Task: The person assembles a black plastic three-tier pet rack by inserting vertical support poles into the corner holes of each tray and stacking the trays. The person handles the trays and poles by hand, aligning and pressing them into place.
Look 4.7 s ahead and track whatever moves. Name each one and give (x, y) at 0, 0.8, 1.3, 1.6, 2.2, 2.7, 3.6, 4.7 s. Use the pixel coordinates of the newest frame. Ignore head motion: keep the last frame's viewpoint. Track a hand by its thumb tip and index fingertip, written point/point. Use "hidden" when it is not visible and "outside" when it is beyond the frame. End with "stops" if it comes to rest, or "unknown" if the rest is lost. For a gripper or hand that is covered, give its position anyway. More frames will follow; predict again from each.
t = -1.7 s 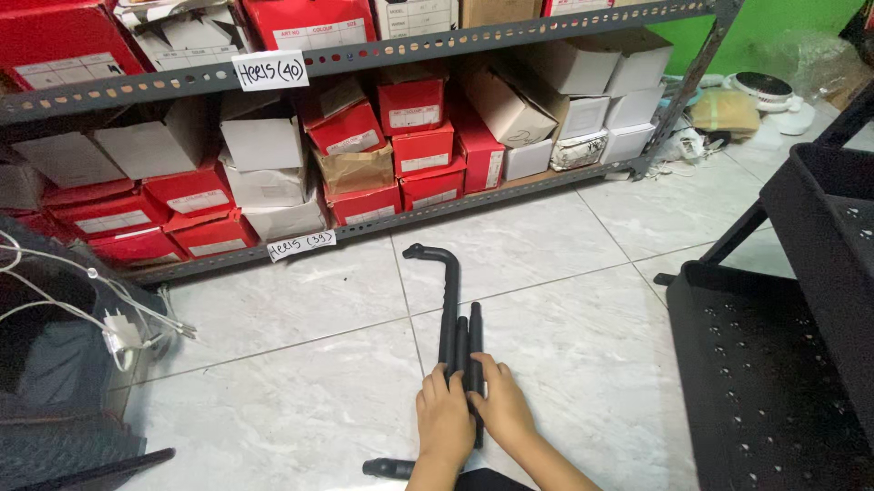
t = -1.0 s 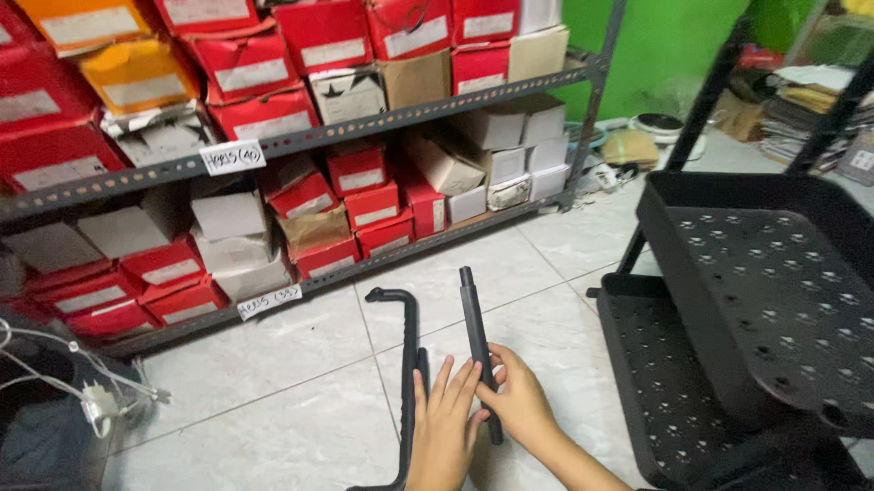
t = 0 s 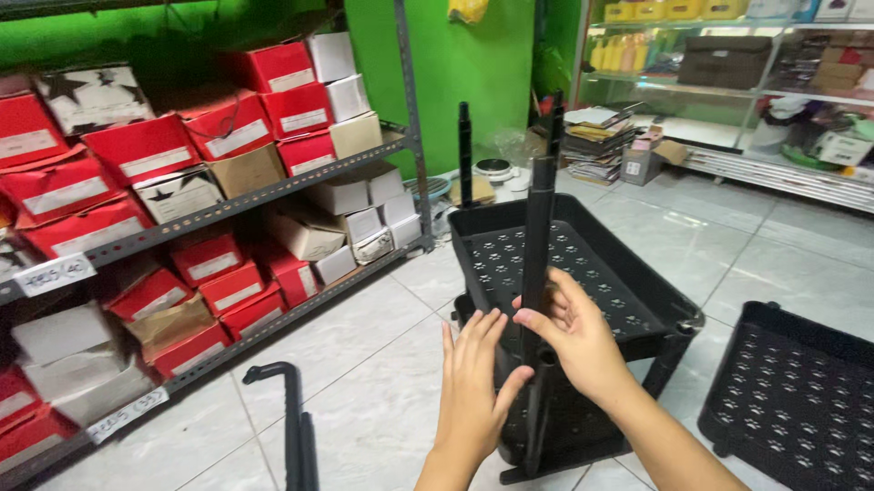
black plastic support pole: (537, 262) (565, 260) (561, 262) (559, 264) (549, 273) stops
left hand: (530, 369)/(501, 317) (556, 374)/(531, 355) (556, 373)/(532, 353) (555, 375)/(531, 354) (555, 375)/(528, 353) (554, 374)/(532, 339) (558, 378)/(530, 357) (556, 378)/(537, 349)
right hand: (522, 314)/(527, 275) (559, 303)/(545, 283) (552, 314)/(543, 274) (551, 316)/(535, 278) (533, 335)/(552, 306) (551, 331)/(528, 308) (543, 336)/(533, 308) (522, 307)/(537, 303)

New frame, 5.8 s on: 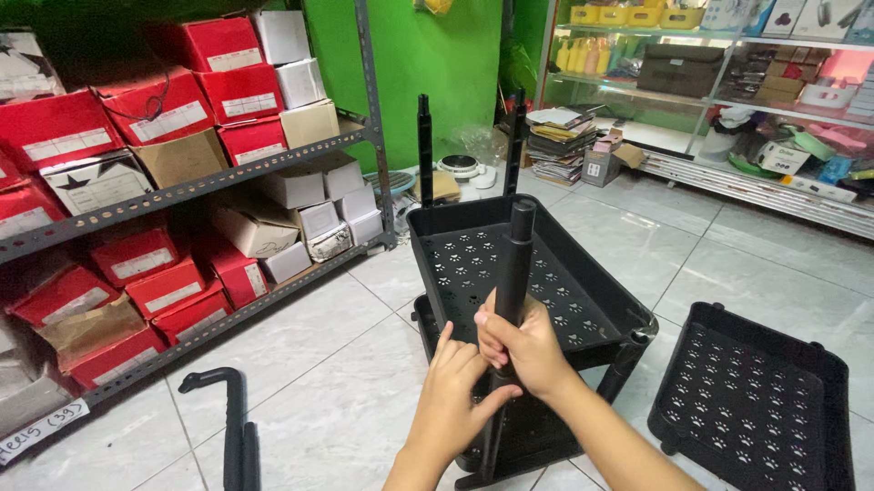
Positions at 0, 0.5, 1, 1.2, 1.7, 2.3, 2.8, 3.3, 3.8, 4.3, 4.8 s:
right hand: (477, 314)/(496, 325) (496, 331)/(513, 335) (482, 306)/(494, 319) (479, 308)/(493, 323) (488, 337)/(505, 334) (481, 323)/(502, 334) (475, 309)/(491, 331) (486, 339)/(507, 339) (477, 311)/(495, 336) (483, 305)/(498, 329) (478, 319)/(494, 330)

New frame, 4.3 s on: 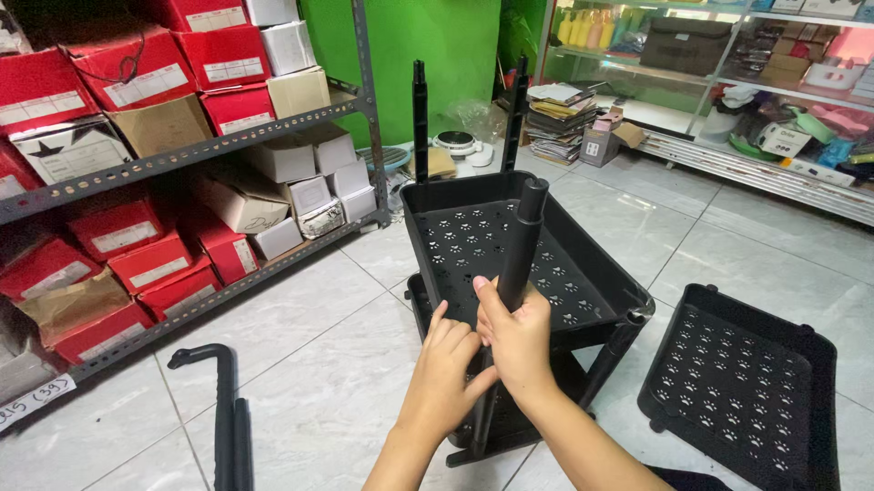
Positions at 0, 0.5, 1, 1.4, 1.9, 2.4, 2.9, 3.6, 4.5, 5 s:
black plastic support pole: (515, 269) (512, 269) (351, 220) stops
partly assembled black tiered rack: (526, 303) (524, 302) (511, 305) (507, 304) (508, 301) (493, 300) (478, 299) (471, 300) (477, 295) (486, 291)
left hand: (499, 371)/(486, 342) (507, 371)/(484, 349) (522, 388)/(515, 360) (541, 373)/(555, 330) (517, 372)/(528, 328) (519, 360)/(541, 323) (470, 357)/(501, 328) (529, 359)/(539, 341) (471, 354)/(484, 348) (467, 354)/(486, 345)
right hand: (478, 281)/(493, 307) (473, 295)/(488, 307) (545, 345)/(551, 318) (556, 335)/(546, 323) (537, 341)/(539, 328) (568, 342)/(585, 335) (529, 350)/(554, 346) (565, 378)/(575, 346) (515, 394)/(540, 371) (512, 397)/(516, 357)

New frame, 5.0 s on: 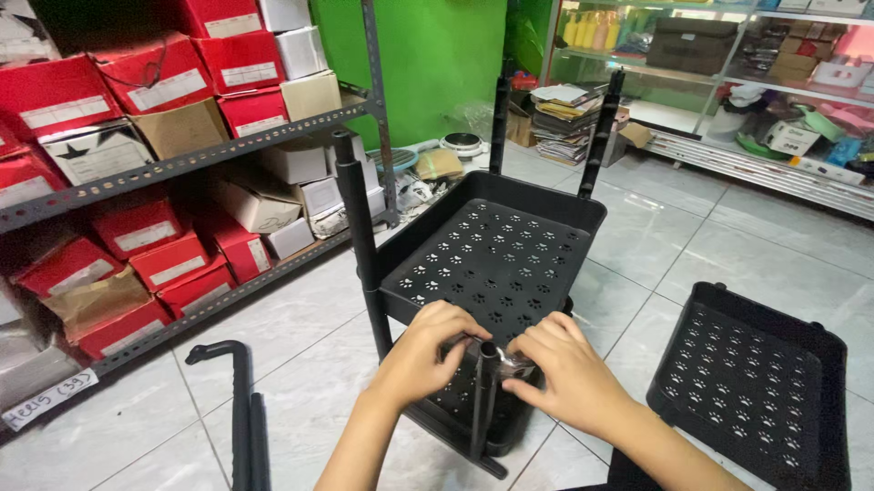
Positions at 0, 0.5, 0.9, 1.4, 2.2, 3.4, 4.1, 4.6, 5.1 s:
black plastic support pole: (259, 446) (259, 446) (259, 446) (259, 446) (259, 441) (379, 309) (504, 249) (483, 265) (489, 267)
left hand: (464, 347)/(482, 339) (368, 382)/(372, 355) (261, 452)/(254, 427) (256, 482)/(247, 457) (266, 486)/(256, 457) (386, 375)/(370, 330) (489, 381)/(466, 332) stops
right hand: (508, 390)/(512, 351) (395, 433)/(386, 401) (301, 462)/(300, 426) (268, 472)/(273, 434) (275, 464)/(275, 423) (393, 369)/(401, 308) (497, 295)/(493, 248) (485, 318)/(480, 267) (479, 323)/(486, 279)

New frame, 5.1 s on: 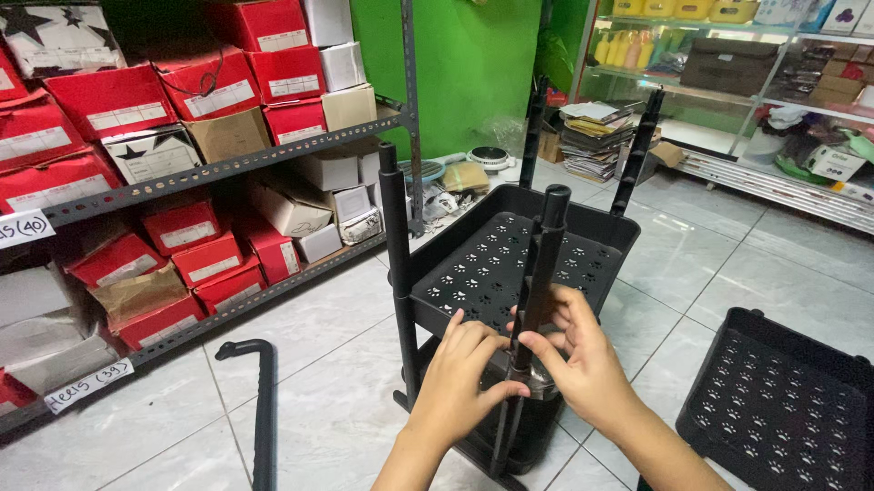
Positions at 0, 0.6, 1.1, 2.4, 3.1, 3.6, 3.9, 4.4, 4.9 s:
partly assembled black tiered rack: (508, 300) (506, 299) (507, 298) (505, 300) (504, 301) (505, 300) (503, 303) (499, 300) (486, 298)
left hand: (529, 394)/(506, 345) (527, 392)/(503, 341) (530, 395)/(504, 345) (527, 395)/(501, 346) (531, 393)/(505, 345) (538, 392)/(510, 347) (537, 391)/(511, 347) (572, 377)/(539, 339) (576, 364)/(543, 328)
right hand: (523, 335)/(531, 292) (529, 332)/(518, 286) (526, 336)/(514, 304) (529, 341)/(530, 326) (517, 343)/(526, 319) (539, 348)/(551, 308) (544, 393)/(551, 377) (572, 375)/(575, 368) (577, 369)/(568, 332)

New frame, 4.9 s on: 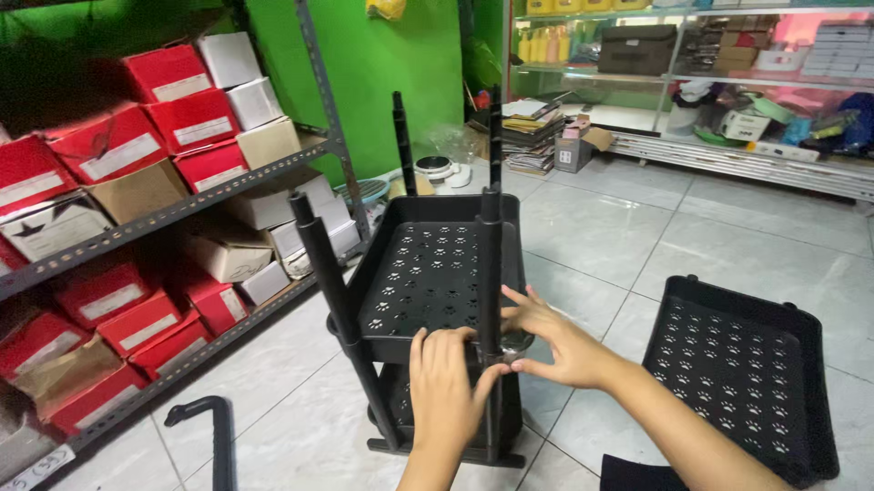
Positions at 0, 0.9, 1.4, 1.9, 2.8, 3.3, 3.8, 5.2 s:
black plastic support pole: (489, 273) (489, 273) (489, 273) (489, 273) (489, 273) (489, 273) (489, 273) (523, 288)
partly assembled black tiered rack: (430, 311) (446, 296) stops
black paw-print tray: (733, 374) (733, 374) (733, 377) (718, 368) (698, 177) (620, 52) (482, 49) (445, 105)
left hand: (506, 365)/(471, 335) (712, 434)/(717, 391) (710, 451)/(724, 446) (702, 432)/(714, 429) (741, 286)/(744, 254) (697, 172)/(715, 139) (556, 153)/(560, 113) (510, 176)/(507, 136)
right hand: (513, 368)/(500, 333) (758, 445)/(784, 400) outside/(806, 467) outside/(787, 458) (763, 312)/(781, 274) (717, 209)/(747, 148) (585, 186)/(595, 117) (521, 244)/(609, 148)

